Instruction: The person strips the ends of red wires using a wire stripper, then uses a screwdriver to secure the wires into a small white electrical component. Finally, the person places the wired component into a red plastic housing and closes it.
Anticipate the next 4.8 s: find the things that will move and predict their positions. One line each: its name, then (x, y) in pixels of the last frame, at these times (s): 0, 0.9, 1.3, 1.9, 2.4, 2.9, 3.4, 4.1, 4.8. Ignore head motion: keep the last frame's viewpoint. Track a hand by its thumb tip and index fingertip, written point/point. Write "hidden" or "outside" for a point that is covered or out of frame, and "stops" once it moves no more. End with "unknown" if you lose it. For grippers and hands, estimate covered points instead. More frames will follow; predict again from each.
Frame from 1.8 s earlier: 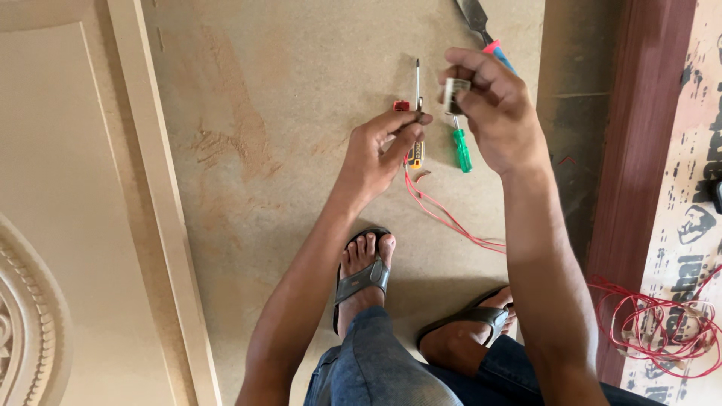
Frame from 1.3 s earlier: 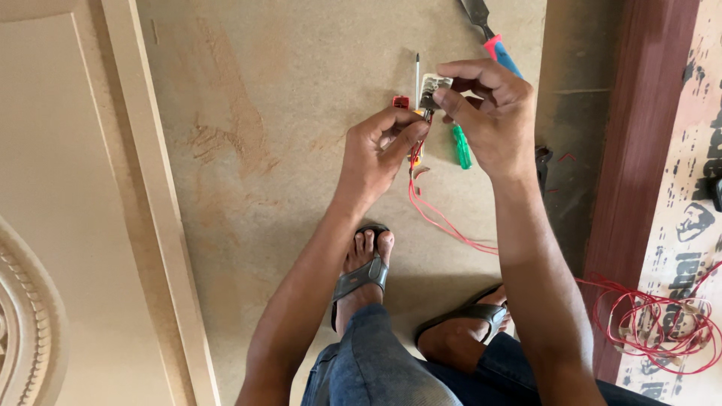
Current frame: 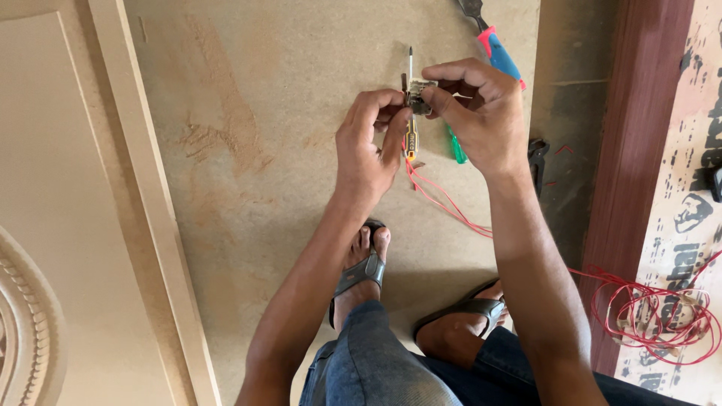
white plastic socket half: (422, 96) (421, 97) (419, 98) (416, 96) (411, 97) (389, 79) (394, 83) (391, 104) (393, 93)
long red wire pair: (431, 195) (428, 199) (431, 198) (430, 197) (428, 200) (430, 178) (425, 181) (421, 196) (426, 199)
left hand: (407, 112)/(399, 97) (409, 109)/(401, 99) (412, 111)/(408, 97) (410, 107)/(410, 100) (403, 109)/(403, 105) (385, 88)/(381, 93) (390, 93)/(386, 94) (388, 109)/(387, 108) (391, 97)/(386, 101)
right hand: (427, 93)/(428, 73) (426, 93)/(427, 74) (426, 94)/(425, 76) (419, 100)/(416, 78) (408, 98)/(402, 83) (423, 91)/(421, 85) (396, 114)/(402, 115) (409, 83)/(394, 71) (432, 90)/(417, 77)

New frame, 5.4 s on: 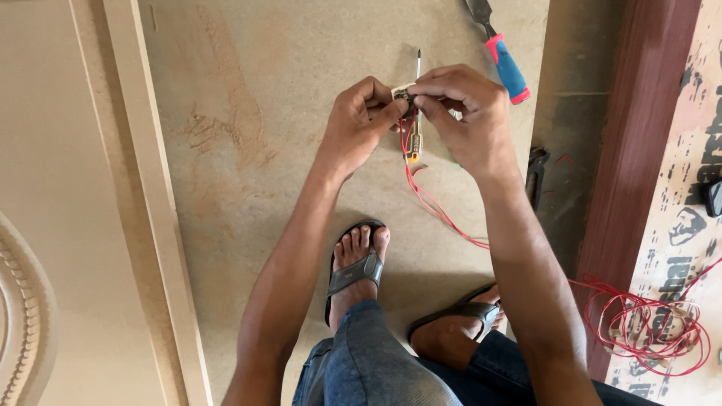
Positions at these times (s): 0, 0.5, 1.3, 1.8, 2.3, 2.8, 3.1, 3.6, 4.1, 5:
white plastic socket half: (404, 97) (404, 93) (404, 88) (404, 94) (402, 96) (387, 82) (388, 85) (394, 82) (406, 91) (406, 92)
long red wire pair: (428, 202) (431, 202) (431, 197) (429, 198) (429, 202) (401, 105) (409, 107) (405, 99) (431, 194) (428, 188)
left hand: (401, 104)/(397, 108) (404, 101)/(398, 104) (403, 97)/(399, 98) (404, 104)/(398, 101) (401, 105)/(397, 104) (388, 84)/(381, 93) (389, 86)/(383, 95) (394, 85)/(390, 89) (407, 95)/(400, 99) (410, 96)/(400, 102)
right hand: (420, 102)/(415, 86) (419, 103)/(418, 83) (418, 93)/(423, 80) (414, 98)/(415, 81) (413, 100)/(415, 84) (391, 116)/(403, 108) (404, 111)/(412, 103) (409, 110)/(406, 106) (419, 114)/(415, 124) (417, 113)/(411, 110)

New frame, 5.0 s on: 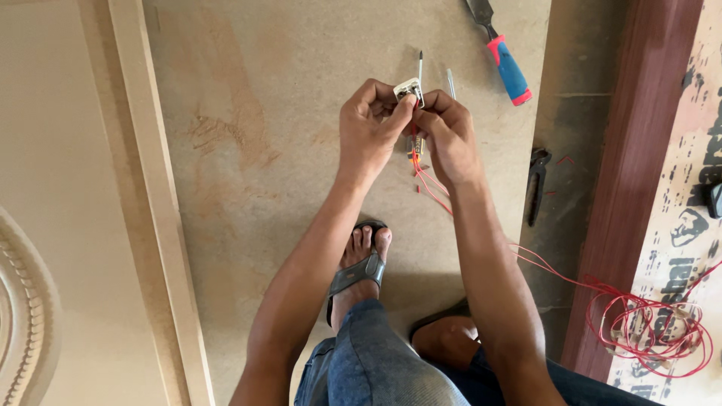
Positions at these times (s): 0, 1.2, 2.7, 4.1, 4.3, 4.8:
white plastic socket half: (408, 92) (391, 114) (375, 118) (378, 111) (383, 111) (386, 107)
red plastic socket cover: hidden (402, 98) (421, 107) (391, 114) (395, 113) (395, 108)
long red wire pair: (430, 188) (416, 207) (410, 214) (413, 209) stops
left hand: (412, 97)/(403, 103) (392, 119)/(387, 120) (377, 120)/(372, 126) (381, 115)/(380, 122) (387, 116)/(383, 124) (389, 113)/(389, 115)
right hand: (419, 114)/(413, 111) (406, 116)/(401, 110) (412, 111)/(415, 97) (388, 128)/(395, 114) (395, 127)/(400, 112) (401, 123)/(402, 107)

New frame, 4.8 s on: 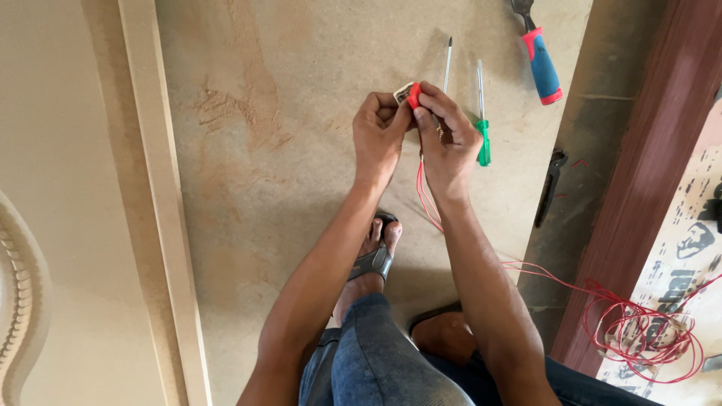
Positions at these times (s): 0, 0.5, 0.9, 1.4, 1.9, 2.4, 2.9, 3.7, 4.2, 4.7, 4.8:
white plastic socket half: (403, 94) (412, 88) (420, 88) (430, 86) (436, 86) (437, 84) (438, 86) (447, 88) (449, 88) stops
red plastic socket cover: (414, 96) (422, 88) (433, 89) (444, 87) (450, 89) (453, 88) (453, 92) (463, 93) stops
long red wire pair: (424, 198) (427, 197) (431, 197) (443, 192) (446, 161) (448, 169) (448, 159) (450, 168) (450, 173) (455, 181) (458, 187)
left hand: (405, 100)/(405, 102) (412, 102)/(415, 94) (417, 106)/(420, 94) (428, 108)/(430, 92) (432, 110)/(434, 93) (435, 108)/(436, 91) (438, 109)/(435, 93) (447, 110)/(441, 98) (451, 111)/(443, 99) (448, 114)/(445, 106) (445, 114)/(445, 107)
right hand: (419, 112)/(421, 96) (426, 107)/(431, 90) (432, 109)/(438, 96) (442, 108)/(448, 99) (444, 112)/(456, 103) (448, 112)/(459, 104) (448, 113)/(458, 107) (461, 113)/(469, 100) (463, 110)/(470, 97) (456, 116)/(471, 102) (455, 117)/(472, 98)

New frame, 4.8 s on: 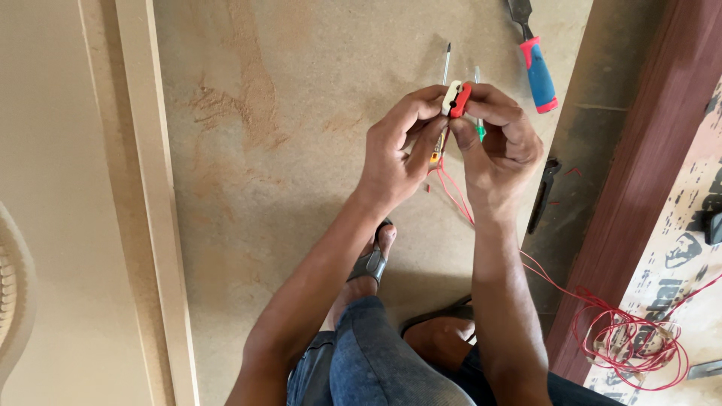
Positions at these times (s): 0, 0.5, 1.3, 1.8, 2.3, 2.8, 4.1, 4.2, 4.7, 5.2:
white plastic socket half: (450, 97) (452, 101) (449, 99) (434, 98) (420, 97) (415, 97) (416, 94) (419, 93) (413, 90) (407, 87)
red plastic socket cover: (461, 99) (464, 104) (461, 102) (410, 93) (404, 96) (401, 98) (403, 97) (404, 97) (418, 98) (422, 97)
long red wire pair: (453, 192) (454, 195) (452, 194) (422, 130) (411, 122) (409, 122) (432, 147) (436, 147) (436, 137) (434, 129)
left hand: (443, 120)/(443, 112) (441, 121)/(445, 110) (442, 119)/(443, 115) (395, 80)/(396, 98) (385, 81)/(404, 88) (383, 82)/(403, 89) (379, 85)/(416, 91) (383, 86)/(412, 92) (402, 84)/(402, 94) (420, 95)/(412, 96)
right hand: (452, 123)/(469, 105) (458, 125)/(479, 89) (455, 121)/(472, 87) (429, 124)/(442, 100) (420, 119)/(422, 122) (420, 115)/(432, 122) (421, 115)/(437, 124) (423, 117)/(438, 124) (416, 125)/(444, 86) (417, 118)/(440, 96)

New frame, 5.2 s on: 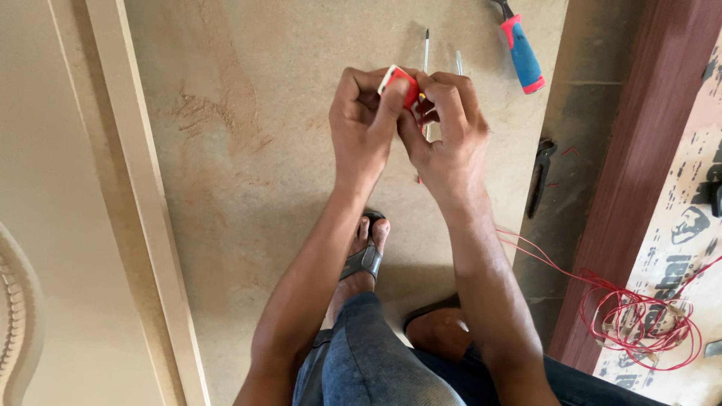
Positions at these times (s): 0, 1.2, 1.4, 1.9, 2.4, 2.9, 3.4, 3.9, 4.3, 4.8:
white plastic socket half: (387, 78) (434, 110) (427, 105) (418, 75) (416, 64) (411, 61) (405, 80) (399, 97) (395, 110) (400, 118)
red plastic socket cover: (403, 87) (443, 120) (435, 114) (426, 82) (414, 81) (410, 79) (404, 73) (393, 83) (397, 96) (394, 104)
long red wire pair: (419, 118) (526, 238) (530, 241) (418, 149) (428, 109) (427, 115) (430, 115) (412, 94) (462, 209) (441, 125)
left hand: (400, 85)/(393, 87) (446, 126)/(427, 117) (442, 118)/(424, 112) (433, 86)/(419, 74) (406, 82)/(409, 83) (396, 75)/(405, 87) (388, 69)/(393, 79) (384, 82)/(391, 61) (387, 87)/(400, 82) (386, 98)/(398, 90)
right hand: (401, 108)/(421, 84) (428, 112)/(447, 86) (422, 110)/(443, 82) (425, 93)/(438, 61) (413, 101)/(436, 73) (411, 103)/(431, 66) (416, 105)/(432, 96) (415, 106)/(422, 94) (417, 105)/(424, 99) (419, 114)/(426, 107)

